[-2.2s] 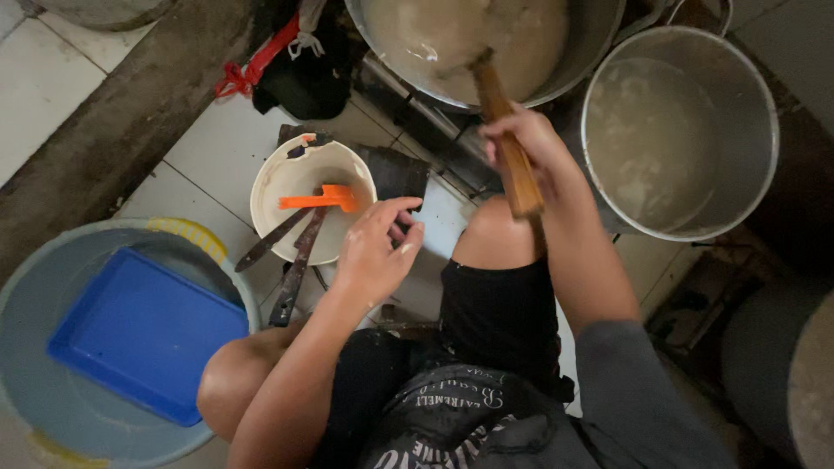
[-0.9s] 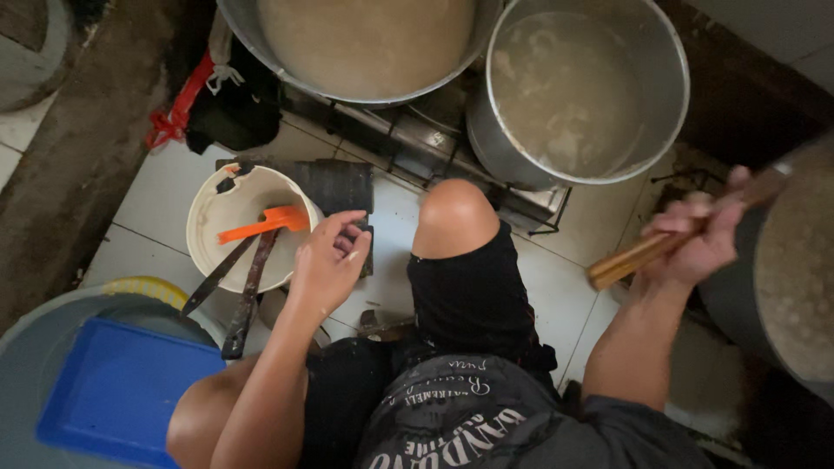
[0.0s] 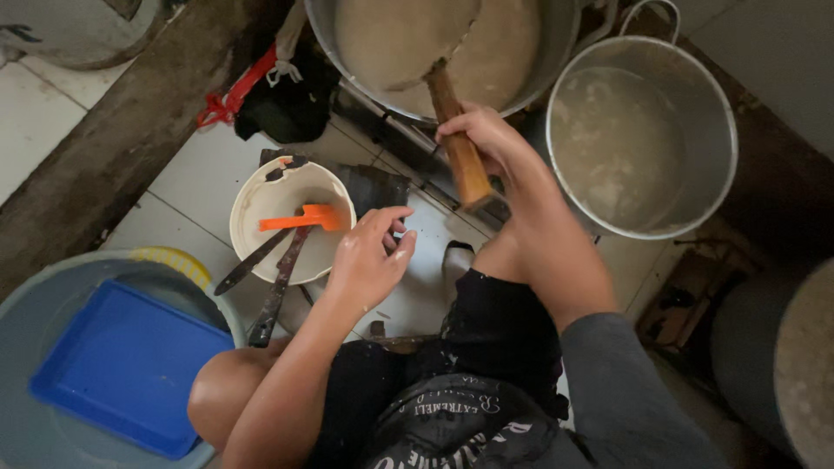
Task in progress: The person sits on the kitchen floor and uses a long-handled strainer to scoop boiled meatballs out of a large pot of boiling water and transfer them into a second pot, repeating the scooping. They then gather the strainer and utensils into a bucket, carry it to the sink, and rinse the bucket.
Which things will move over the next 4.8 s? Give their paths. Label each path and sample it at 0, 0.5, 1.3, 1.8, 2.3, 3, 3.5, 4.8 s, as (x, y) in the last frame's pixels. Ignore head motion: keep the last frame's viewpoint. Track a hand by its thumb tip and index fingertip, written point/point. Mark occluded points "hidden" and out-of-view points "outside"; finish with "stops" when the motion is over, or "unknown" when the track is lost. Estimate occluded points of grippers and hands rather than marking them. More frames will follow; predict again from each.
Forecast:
wire strainer with wooden handle: (443, 91) (500, 77) (482, 95) (766, 178) (704, 232) (694, 242) (683, 249) (644, 258)
scoop of boiled meatballs: hidden hidden hidden hidden hidden hidden (607, 163) (636, 143)
left hand: (413, 237)/(408, 212) (405, 235)/(400, 210) (422, 253)/(419, 230) (430, 267)/(426, 244) (431, 274)/(428, 257) (502, 257)/(502, 241) (521, 253)/(509, 241) (462, 270)/(459, 259)
right hand: (445, 127)/(442, 120) (474, 118)/(496, 77) (481, 130)/(477, 97) (734, 225)/(742, 187) (702, 301)/(718, 266) (692, 292)/(696, 284) (686, 293)/(680, 285) (633, 324)/(630, 281)

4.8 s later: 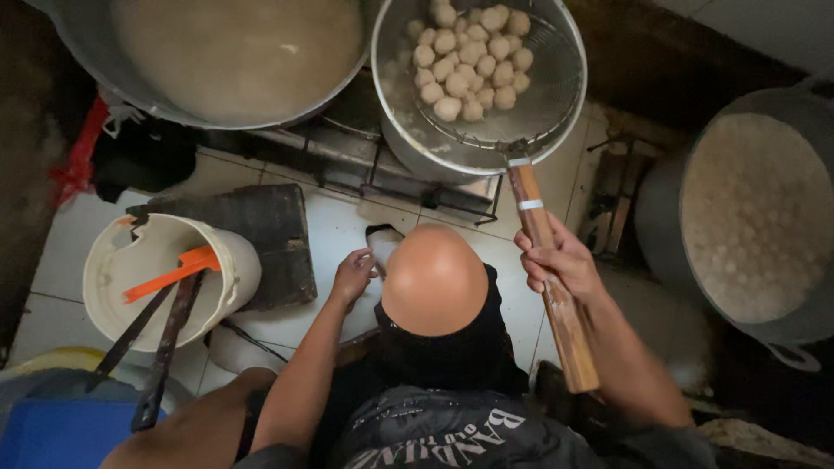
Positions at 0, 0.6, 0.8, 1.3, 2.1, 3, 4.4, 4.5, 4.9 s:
wire strainer with wooden handle: (524, 182) (575, 220) (656, 237) (740, 276) (626, 167) (565, 137) (537, 162) (532, 161) (510, 152)
scoop of boiled meatballs: (469, 61) (540, 77) (659, 110) (778, 208) hidden hidden hidden hidden hidden
left hand: (378, 254)/(374, 243) (371, 254)/(370, 241) (381, 247)/(383, 231) (425, 221)/(415, 201) (441, 202)/(434, 202) (384, 257)/(376, 243) (343, 314)/(334, 284) stops
right hand: (532, 255)/(522, 210) (572, 309)/(565, 250) (628, 327)/(638, 269) (696, 292)/(713, 287) (640, 266)/(647, 206) (588, 207)/(584, 160) (579, 184)/(547, 173) (571, 181)/(543, 174) (547, 180)/(518, 162)

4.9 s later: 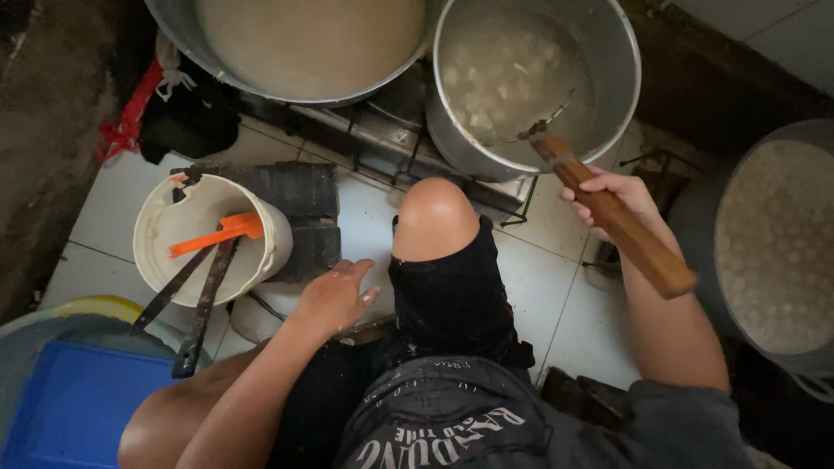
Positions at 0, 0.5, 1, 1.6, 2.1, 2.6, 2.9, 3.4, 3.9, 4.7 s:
wire strainer with wooden handle: (555, 154) (549, 163) (564, 206) (591, 234) (792, 293) (765, 299) (789, 282) (631, 162) (601, 151) (581, 173)
scoop of boiled meatballs: (502, 78) (492, 69) (534, 91) (568, 101) (715, 205) (821, 281) hidden hidden hidden hidden
left hand: (374, 291)/(368, 262) (372, 287)/(366, 258) (366, 289)/(362, 258) (362, 281)/(358, 252) (359, 284)/(354, 254) stops
right hand: (589, 184)/(561, 164) (578, 213)/(550, 175) (575, 275)/(560, 225) (599, 326)/(585, 259) (738, 354)/(757, 319) (712, 297)/(734, 294) (704, 302)/(777, 294) (618, 251)/(641, 190) (606, 228)/(622, 169) (603, 222)/(585, 201)

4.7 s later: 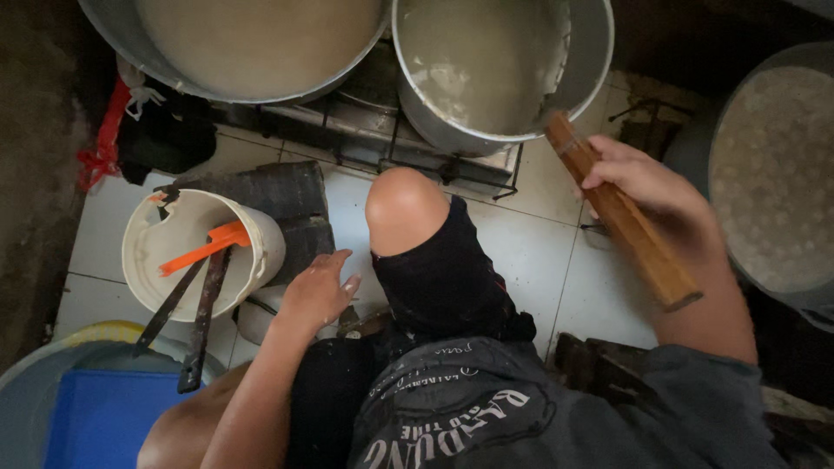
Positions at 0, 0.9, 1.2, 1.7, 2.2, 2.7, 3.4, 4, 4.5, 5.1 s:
wire strainer with wooden handle: (562, 133) (536, 123) (543, 130) (580, 159) (783, 208) (799, 196) (556, 102) (540, 125) (527, 118) (617, 141)
scoop of boiled meatballs: hidden (458, 46) (445, 35) (496, 28) hidden hidden hidden hidden hidden hidden
right hand: (589, 181)/(570, 162) (591, 161)/(549, 140) (596, 186)/(556, 149) (628, 232)/(590, 194) (739, 276)/(760, 237) (694, 244)/(778, 224) (565, 172)/(572, 119) (574, 183)/(556, 149) (579, 158)/(548, 132) (660, 221)/(625, 186)

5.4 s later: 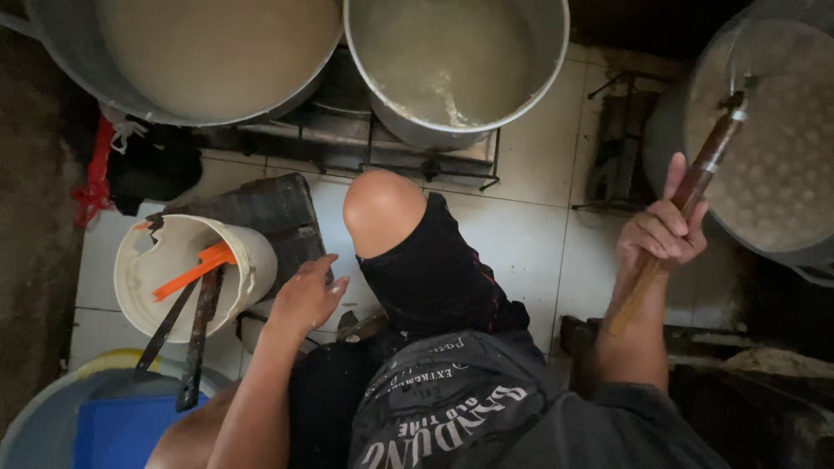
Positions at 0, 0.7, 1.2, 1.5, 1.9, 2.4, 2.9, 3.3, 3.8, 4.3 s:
wire strainer with wooden handle: (723, 134) (549, 66) (563, 46) (559, 50) (567, 63) (651, 93) (671, 102) (567, 90) (521, 114) (494, 111)
left hand: (343, 281)/(332, 254) (341, 278)/(328, 251) (339, 285)/(321, 264) (338, 286)/(320, 266) (337, 283)/(321, 261) (332, 282)/(317, 258) (331, 285)/(317, 261) (328, 292)/(311, 266) stops
right hand: (708, 207)/(679, 159) (593, 142)/(582, 86) (636, 62)/(617, 36) (645, 42)/(596, 54) (666, 73)/(605, 77) (698, 174)/(664, 131) (661, 192)/(665, 131) (593, 172)/(588, 109) (548, 157)/(532, 142) (540, 148)/(504, 126)

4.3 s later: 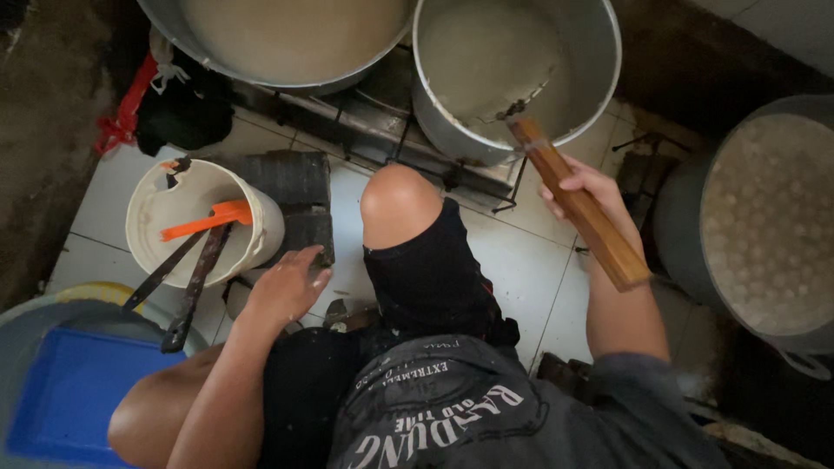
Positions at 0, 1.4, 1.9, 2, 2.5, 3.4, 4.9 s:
wire strainer with wooden handle: (529, 135) (289, 37) (417, 19) (528, 61) (553, 129) (538, 141) (562, 130)
right hand: (565, 180)/(534, 153) (303, 53)/(305, 64) (450, 122)/(442, 64) (541, 187)/(545, 109) (559, 183)/(570, 141) (589, 198)/(552, 165) (568, 198)/(566, 173)

